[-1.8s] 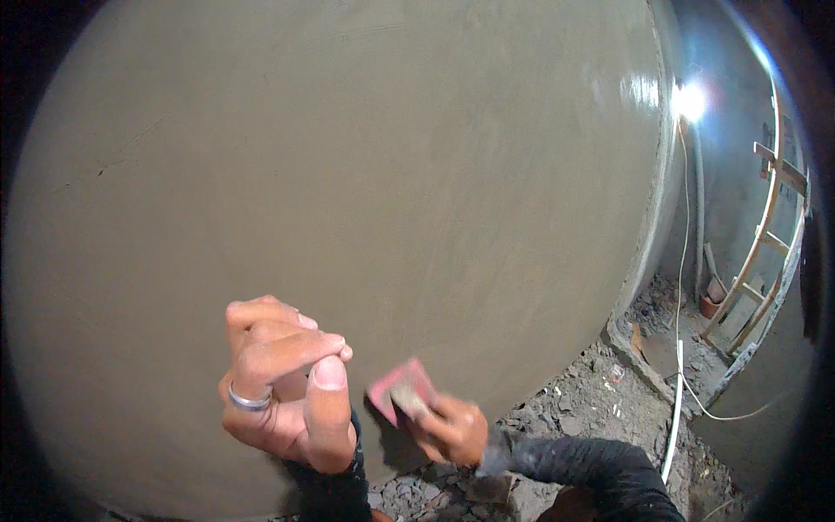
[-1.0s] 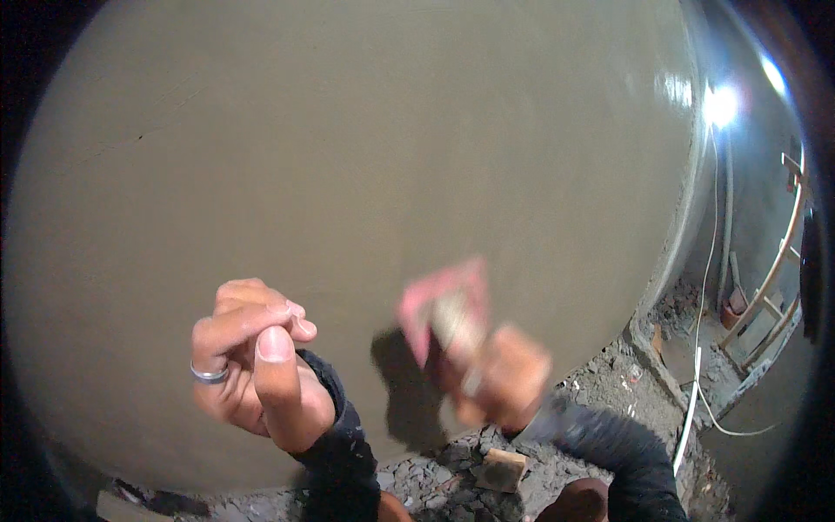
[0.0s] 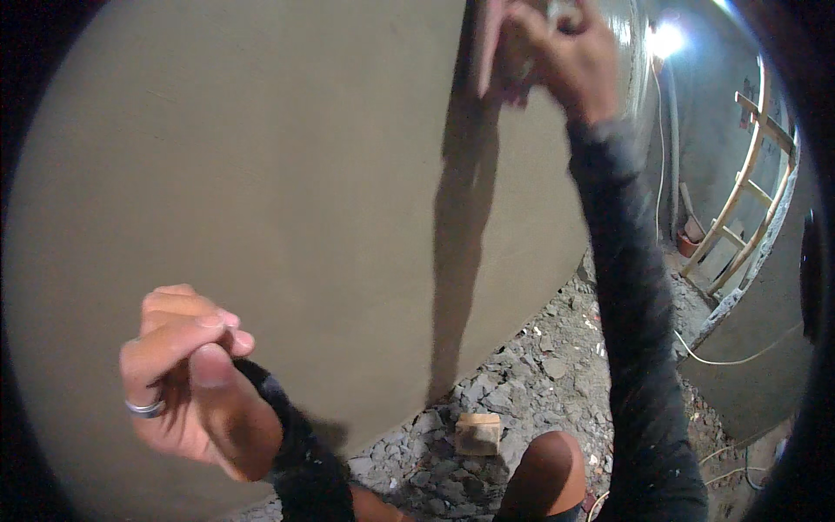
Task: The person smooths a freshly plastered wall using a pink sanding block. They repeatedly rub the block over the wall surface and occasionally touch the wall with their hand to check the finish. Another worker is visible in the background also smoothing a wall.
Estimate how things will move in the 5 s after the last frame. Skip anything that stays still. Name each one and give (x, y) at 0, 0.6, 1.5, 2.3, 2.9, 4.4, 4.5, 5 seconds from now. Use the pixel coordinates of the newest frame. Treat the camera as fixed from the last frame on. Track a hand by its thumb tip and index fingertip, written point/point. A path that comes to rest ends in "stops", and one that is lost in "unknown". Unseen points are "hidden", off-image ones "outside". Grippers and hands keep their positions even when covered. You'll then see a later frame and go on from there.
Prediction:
pink sanding block with wooden handle: (506, 46) (387, 143) (463, 360) (519, 61) (534, 29) outside (383, 120) (354, 100)
left hand: (209, 354)/(206, 325) (230, 287)/(238, 264) (390, 70)/outside (390, 92)/(378, 1) (378, 180)/(318, 43) (332, 287)/(270, 174) (309, 296)/(240, 188) (283, 296)/(228, 205)
right hand: (513, 25)/(536, 5) (389, 145)/(410, 107) (462, 384)/(486, 362) (527, 76)/(558, 41) (545, 21)/outside outside (400, 151)/(394, 86) (357, 121)/(358, 51)

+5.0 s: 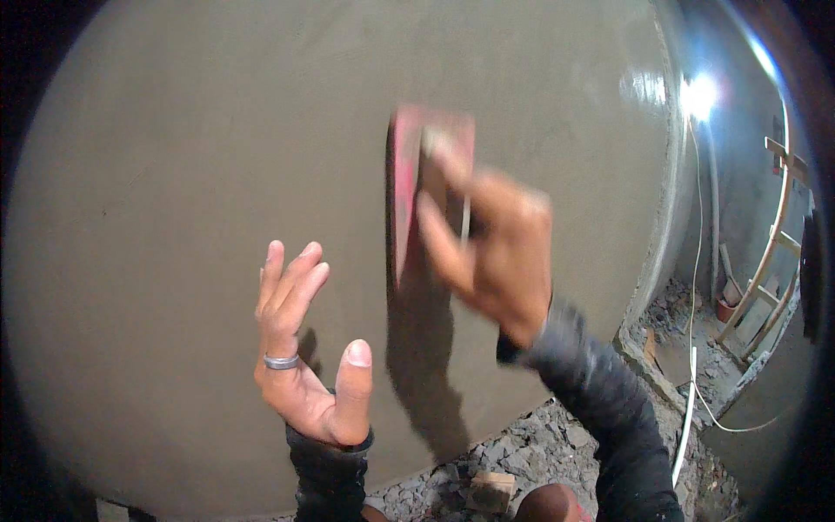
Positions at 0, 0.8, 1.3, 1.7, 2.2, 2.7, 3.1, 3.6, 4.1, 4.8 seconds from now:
pink sanding block with wooden handle: (431, 189) (412, 266) (398, 417) (651, 260) (653, 283) (614, 246) outside (563, 4) (505, 77) (513, 243)
left hand: (356, 350)/(319, 270) (259, 381)/(201, 281) (351, 345)/(310, 248) (420, 211)/(421, 112) (422, 207)/(436, 130) (435, 277)/(434, 191) (523, 443)/(527, 418) (495, 478)/(502, 467) (487, 481)/(498, 472) (497, 494)/(510, 482)
right hand: (431, 208)/(437, 144) (413, 316)/(413, 260) (405, 438)/(392, 408) (671, 260)/(684, 247) (658, 291)/(687, 282) (619, 260)/(649, 229) outside outside (500, 63)/(519, 18) (518, 284)/(533, 225)

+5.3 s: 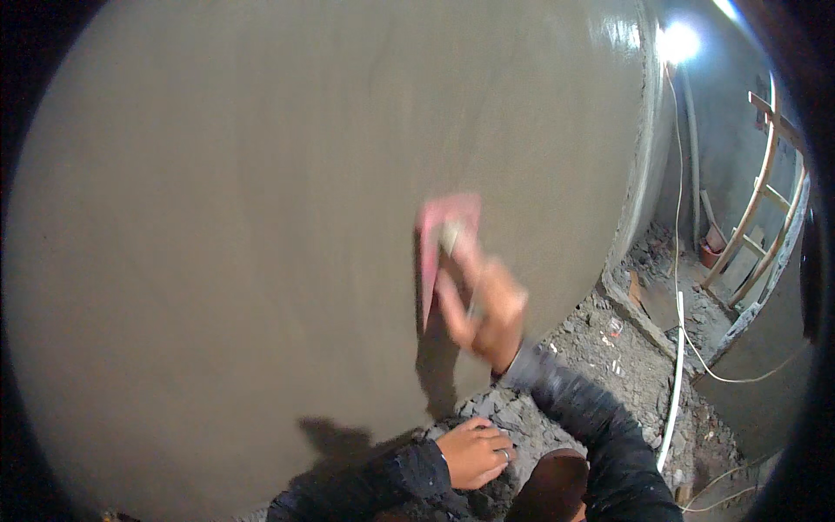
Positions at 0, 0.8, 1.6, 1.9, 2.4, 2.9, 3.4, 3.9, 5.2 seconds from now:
pink sanding block with wooden handle: (447, 248) (440, 319) (417, 281) (438, 205) (460, 143) (465, 221) (458, 211) (486, 172) (640, 211)
left hand: (500, 469)/(510, 456) (487, 507)/(504, 486) (483, 507)/(503, 482) outside/(487, 495) (441, 490)/(460, 456) (453, 505)/(476, 473) (447, 509)/(470, 471) (450, 515)/(471, 484) (419, 378)/(421, 321)
right hand: (452, 282)/(455, 240) (457, 360)/(448, 332) (435, 326)/(433, 296) (447, 228)/(462, 193) (468, 155)/(492, 103) (467, 228)/(491, 189) (465, 226)/(485, 188) (499, 173)/(520, 135) (659, 205)/(687, 192)

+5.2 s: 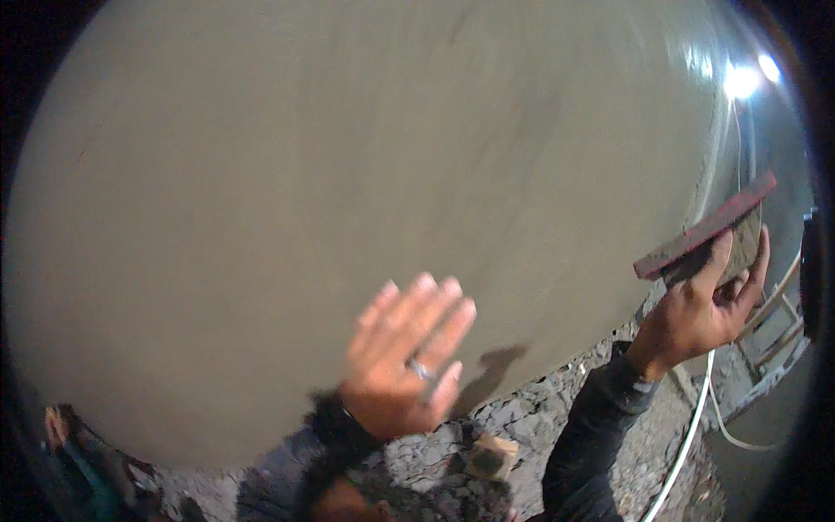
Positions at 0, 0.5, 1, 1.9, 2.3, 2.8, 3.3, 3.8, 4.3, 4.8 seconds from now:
pink sanding block with wooden handle: (708, 235) (690, 239) (670, 229) (662, 285) (639, 295) (629, 287) (664, 274) (667, 270) (655, 260) (657, 251)
left hand: (450, 370)/(468, 307) (457, 254)/(471, 170) (427, 147)/(409, 43) (465, 310)/(463, 244) unknown
right hand: (728, 232)/(754, 225) (714, 238)/(732, 225) (696, 231)/(712, 214) (683, 288)/(695, 271) (661, 298)/(680, 279) (651, 290)/(670, 271) (687, 275)/(697, 257) (689, 273)/(696, 252) (680, 262)/(681, 237) (667, 256)/(687, 247)

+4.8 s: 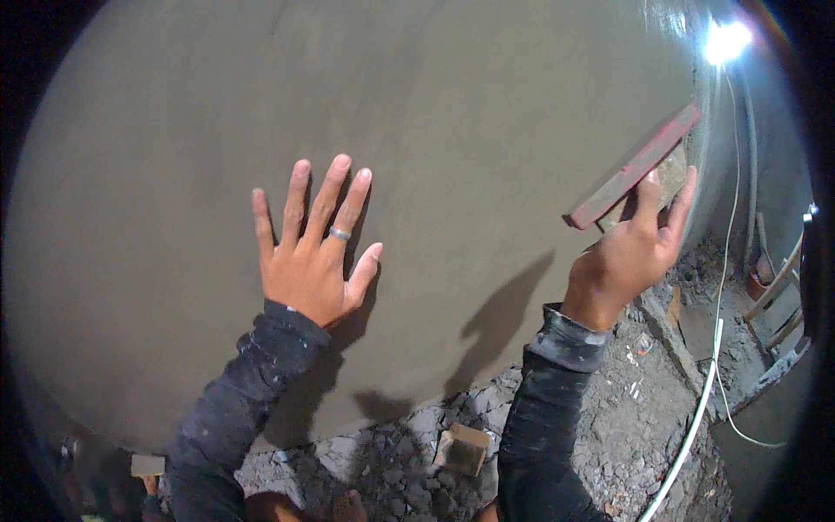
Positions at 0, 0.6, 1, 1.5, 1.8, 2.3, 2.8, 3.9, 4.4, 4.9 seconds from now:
pink sanding block with wooden handle: (635, 172) (481, 59) (445, 219) (419, 348) (496, 47) (483, 196) (454, 285) (515, 162) (456, 337) (454, 251)
left hand: (367, 245)/(362, 173) (312, 246)/(273, 163) (285, 265)/(278, 196) (298, 268)/(302, 216) (310, 261)/(322, 219) (303, 264)/(317, 238) (313, 267)/(326, 245) (312, 271)/(330, 249) (282, 265)/(297, 247) (291, 270)/(308, 253)
right hand: (649, 172)/(678, 165) (492, 12)/outside (445, 263)/(453, 237) (433, 378)/(419, 347) (492, 56)/(513, 18) (488, 224)/(493, 183) (452, 310)/(459, 285) (514, 180)/(535, 152) (452, 356)/(458, 342) (453, 273)/(467, 249)

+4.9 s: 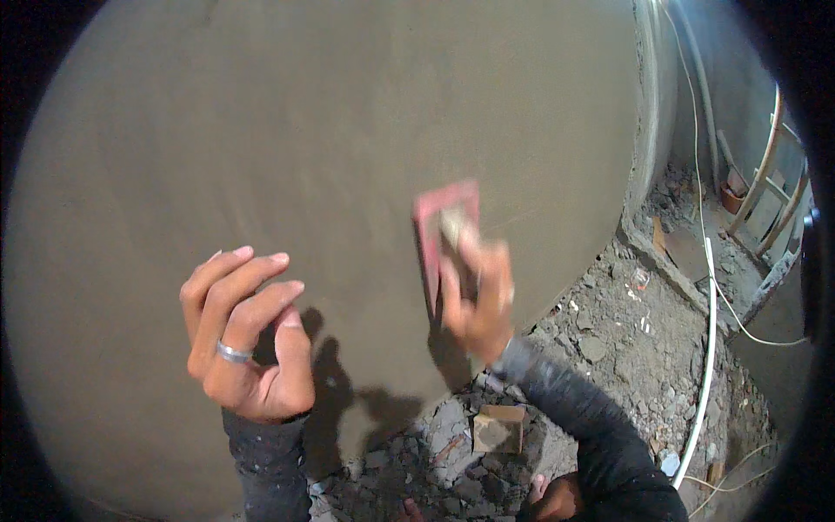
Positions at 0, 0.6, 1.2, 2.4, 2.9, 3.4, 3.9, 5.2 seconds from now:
pink sanding block with wooden handle: (447, 238) (444, 138) (430, 61) (397, 137) (388, 90) (373, 331) (687, 137) (570, 341)
left hand: (281, 312)/(295, 287) (297, 328)/(304, 303) (268, 313)/(276, 284) (284, 318)/(282, 293) (290, 337)/(289, 315) (237, 304)/(226, 263) (343, 218)/(316, 117) (371, 454)/(374, 422)
right hand: (451, 261)/(464, 232) (453, 162)/(464, 115) (441, 105)/(442, 54) (412, 117)/(405, 64) (404, 61)/(389, 8) (404, 359)/(356, 324) (675, 138)/(706, 109) (572, 330)/(567, 318)

